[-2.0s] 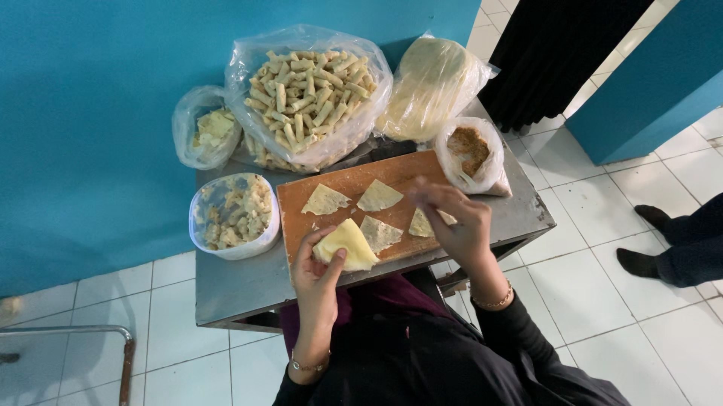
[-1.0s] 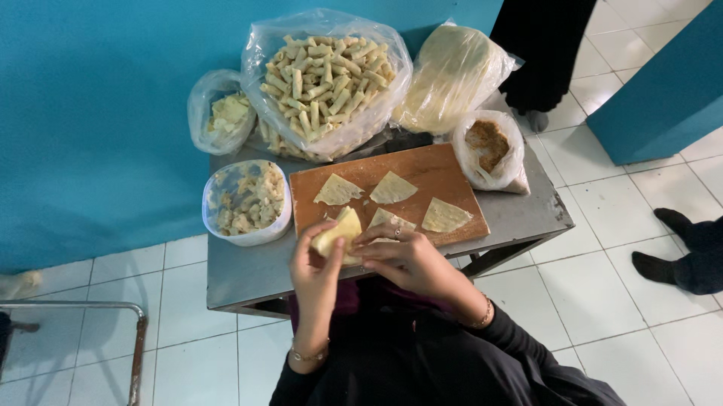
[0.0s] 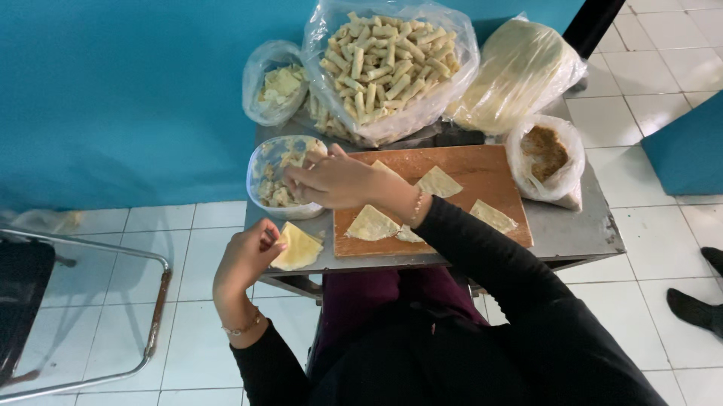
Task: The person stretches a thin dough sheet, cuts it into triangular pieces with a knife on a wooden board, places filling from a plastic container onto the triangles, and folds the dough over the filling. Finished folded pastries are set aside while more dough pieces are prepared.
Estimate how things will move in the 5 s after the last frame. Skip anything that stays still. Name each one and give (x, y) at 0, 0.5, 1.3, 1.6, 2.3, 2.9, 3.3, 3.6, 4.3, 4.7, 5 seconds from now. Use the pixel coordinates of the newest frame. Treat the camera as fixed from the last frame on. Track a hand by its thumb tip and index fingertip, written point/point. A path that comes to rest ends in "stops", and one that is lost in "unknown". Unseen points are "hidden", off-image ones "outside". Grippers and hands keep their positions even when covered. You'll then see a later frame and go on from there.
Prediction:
left hand: (287, 245)/(275, 237) (280, 245)/(270, 230) (322, 263)/(321, 246) (364, 271)/(372, 246) (368, 271)/(373, 246) (362, 274)/(368, 250) (237, 200)/(215, 186) (264, 201)/(257, 183) (271, 201)/(256, 181) (267, 200)/(255, 183) (264, 197)/(240, 180)
right hand: (301, 194)/(299, 188) (289, 199)/(286, 189) (330, 178)/(326, 173) (399, 212)/(388, 197) (397, 228)/(376, 211) (391, 240)/(380, 225) (342, 193)/(328, 177) (323, 184)/(313, 173) (301, 200)/(298, 193) (328, 166)/(315, 155) (425, 188)/(412, 172)

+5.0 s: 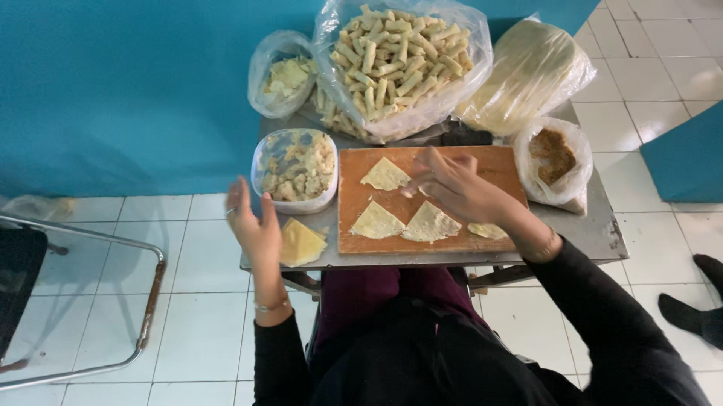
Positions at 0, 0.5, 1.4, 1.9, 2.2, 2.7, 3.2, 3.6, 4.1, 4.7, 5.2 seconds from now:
left hand: (266, 190)/(241, 173) (425, 249)/(428, 236) (419, 259)/(431, 242) (414, 267)/(421, 238) (370, 267)/(366, 261) (368, 258)/(371, 244) stops
right hand: (429, 187)/(417, 170) (449, 240)/(431, 209) (447, 242)/(431, 212) (442, 246)/(436, 219) (405, 242)/(387, 211) (404, 234)/(396, 214) (402, 239)/(391, 217) (406, 186)/(395, 162) (407, 186)/(400, 163) (410, 183)/(399, 162) (407, 189)/(392, 163)

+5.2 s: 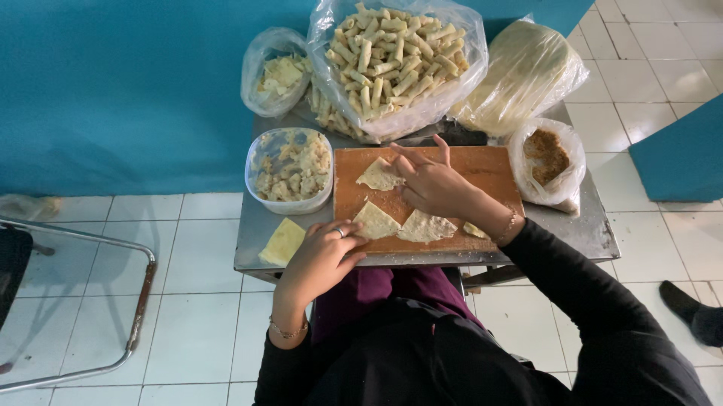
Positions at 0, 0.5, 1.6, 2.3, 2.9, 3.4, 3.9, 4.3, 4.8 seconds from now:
plastic container of pale paste: (289, 170) (289, 170) (289, 170) (300, 163) (305, 166) (305, 164) (292, 168) stops
left hand: (364, 256)/(364, 244) (363, 256)/(365, 243) (269, 204)/(269, 196) (304, 188)/(259, 155) (303, 192)/(265, 158) (301, 190)/(265, 156) (270, 175)/(251, 162) (271, 185)/(234, 169) (269, 200)/(250, 179)
right hand: (401, 189)/(387, 162) (405, 176)/(405, 159) (372, 184)/(362, 164) (339, 198)/(324, 178) (328, 229)/(298, 204) (326, 221)/(307, 198) (461, 177)/(446, 154) (515, 224)/(514, 200) (499, 237)/(488, 211)

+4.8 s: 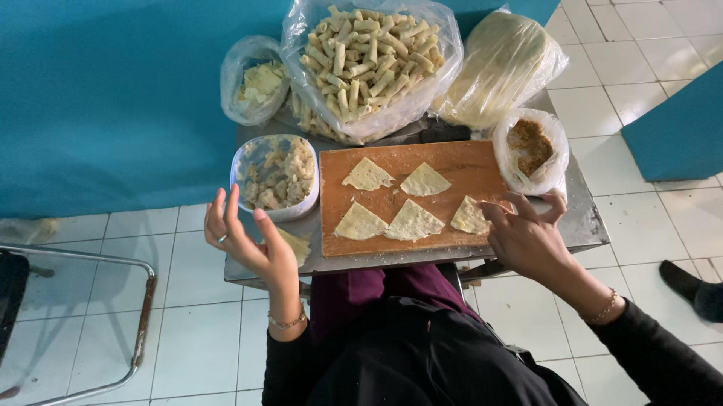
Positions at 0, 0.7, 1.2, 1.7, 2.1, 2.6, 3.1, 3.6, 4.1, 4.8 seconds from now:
stack of yellow dough wrappers: (294, 247) (294, 247) (294, 247) (294, 247) (294, 247) (294, 247) (294, 247) (295, 243) (295, 249) (518, 137)
left hand: (257, 209)/(237, 188) (257, 210)/(247, 191) (257, 210)/(252, 194) (255, 211)/(251, 195) (253, 213)/(248, 196) (253, 212)/(247, 196) (232, 216)/(225, 201) (296, 241)/(270, 243) (292, 244)/(274, 237) (452, 121)/(453, 117)
right hand: (492, 229)/(479, 203) (486, 231)/(474, 202) (461, 197)/(454, 170) (458, 175)/(461, 166) (444, 180)/(440, 159) (421, 210)/(425, 191) (441, 203)/(432, 171) (435, 210)/(441, 190) (463, 204)/(460, 186) (525, 144)/(518, 140)

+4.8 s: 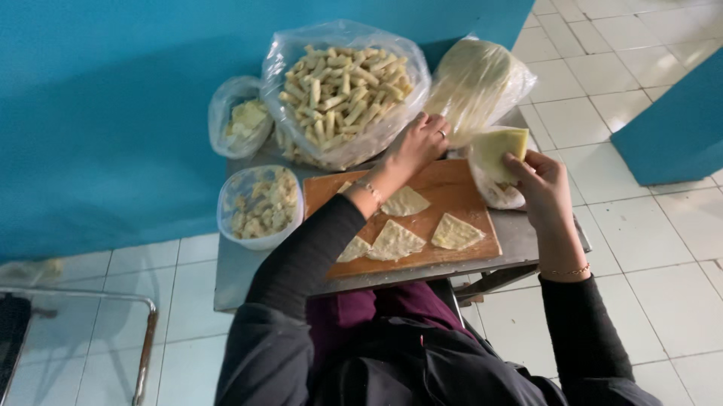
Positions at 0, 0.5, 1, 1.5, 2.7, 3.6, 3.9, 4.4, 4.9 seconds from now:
stack of yellow dough wrappers: (500, 152) (417, 166) (459, 113) hidden hidden hidden hidden hidden hidden
left hand: (436, 141)/(437, 137) (431, 101)/(433, 107) (427, 101)/(429, 107) (429, 112)/(431, 117) (425, 145)/(429, 137) (385, 213)/(386, 196) (349, 263)/(359, 245) (319, 250)/(327, 236) (335, 252)/(343, 241)
right hand: (506, 158)/(500, 155) (430, 163)/(426, 171) (451, 115)/(446, 108) (440, 109)/(444, 86) (441, 146)/(437, 143) (484, 159)/(471, 144) (505, 202)/(495, 191) (526, 147)/(540, 145) (534, 146)/(548, 142)

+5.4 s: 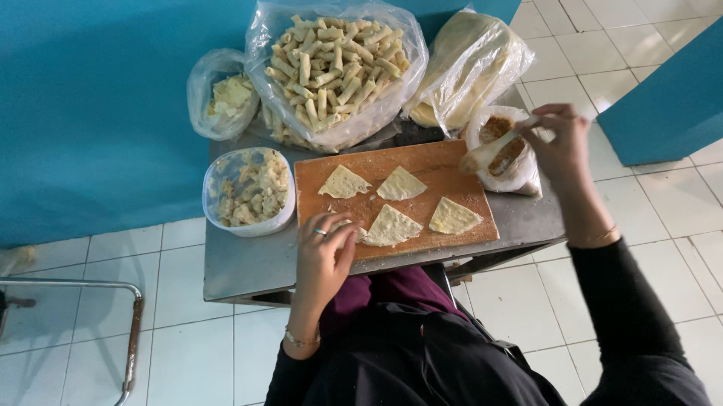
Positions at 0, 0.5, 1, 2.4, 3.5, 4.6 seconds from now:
small white plastic spoon: (494, 147) (414, 201) (418, 199) (360, 170) (522, 143) (519, 152)
thin triangular dough piece: (348, 230) (348, 230) (348, 230) (348, 230) (348, 230) (330, 230)
left hand: (355, 235)/(359, 223) (386, 246)/(392, 227) (385, 246)/(389, 230) (335, 208)/(343, 186) (312, 242)/(299, 238) (337, 237)/(333, 229)
right hand: (515, 130)/(519, 121) (426, 192)/(435, 181) (431, 188)/(440, 175) (373, 168)/(380, 157) (545, 153)/(556, 160) (360, 234)/(359, 220)

